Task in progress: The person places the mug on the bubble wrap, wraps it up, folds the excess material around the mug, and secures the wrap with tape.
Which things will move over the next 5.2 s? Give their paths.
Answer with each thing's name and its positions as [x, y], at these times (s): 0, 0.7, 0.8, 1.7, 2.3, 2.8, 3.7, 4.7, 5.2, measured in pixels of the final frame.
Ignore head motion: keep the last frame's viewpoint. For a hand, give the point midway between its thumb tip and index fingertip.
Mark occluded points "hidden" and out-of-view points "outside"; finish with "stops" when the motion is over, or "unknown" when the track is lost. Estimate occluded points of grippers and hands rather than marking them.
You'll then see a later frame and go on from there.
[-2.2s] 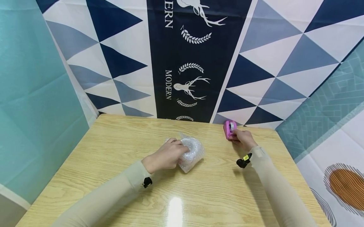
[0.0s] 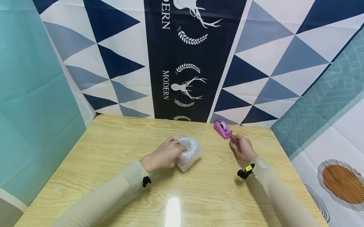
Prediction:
right hand: [239, 135] [243, 136] [243, 137] [240, 133] [236, 134] [235, 135] [228, 131] [230, 135] [230, 135]

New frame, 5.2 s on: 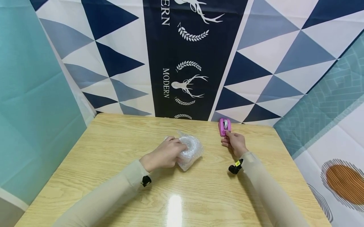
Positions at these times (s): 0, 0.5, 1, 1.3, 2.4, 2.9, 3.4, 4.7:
strip of clear tape: hidden hidden hidden hidden hidden [224, 137] [216, 137] [187, 140]
right hand: [232, 134] [232, 134] [231, 134] [232, 134] [232, 134] [231, 135] [222, 135] [195, 140]

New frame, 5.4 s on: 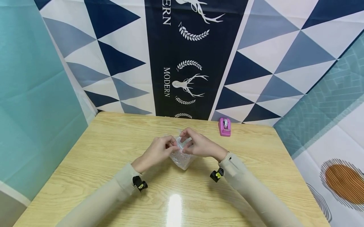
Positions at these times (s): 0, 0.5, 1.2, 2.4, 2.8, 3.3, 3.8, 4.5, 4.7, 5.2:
strip of clear tape: [181, 138] [181, 134] [180, 135] [179, 132] stops
left hand: [184, 147] [188, 135] [185, 138] [184, 144] stops
right hand: [188, 144] [187, 145] [188, 146] [186, 144] [187, 140] [187, 137] [186, 135] [192, 135] [193, 132] [189, 132]

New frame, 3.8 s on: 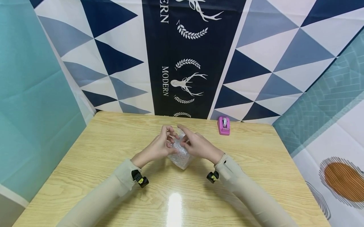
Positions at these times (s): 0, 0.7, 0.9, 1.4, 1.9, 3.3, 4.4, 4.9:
strip of clear tape: [176, 129] [178, 130] [180, 131] [178, 129] [182, 133] [188, 132] [184, 131] [183, 133]
right hand: [185, 135] [191, 135] [192, 131] [188, 131] [192, 137] [200, 138] [196, 131] [194, 133]

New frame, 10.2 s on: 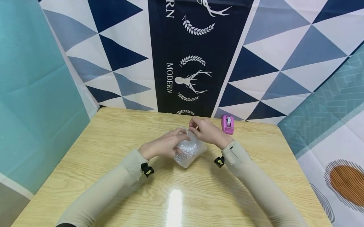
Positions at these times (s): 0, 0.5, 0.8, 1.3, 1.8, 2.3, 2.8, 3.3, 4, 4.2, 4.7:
right hand: [196, 128] [196, 131] [196, 132] [196, 134] [194, 132] [193, 134] [196, 133] [194, 134] [193, 134] [194, 137] [194, 134]

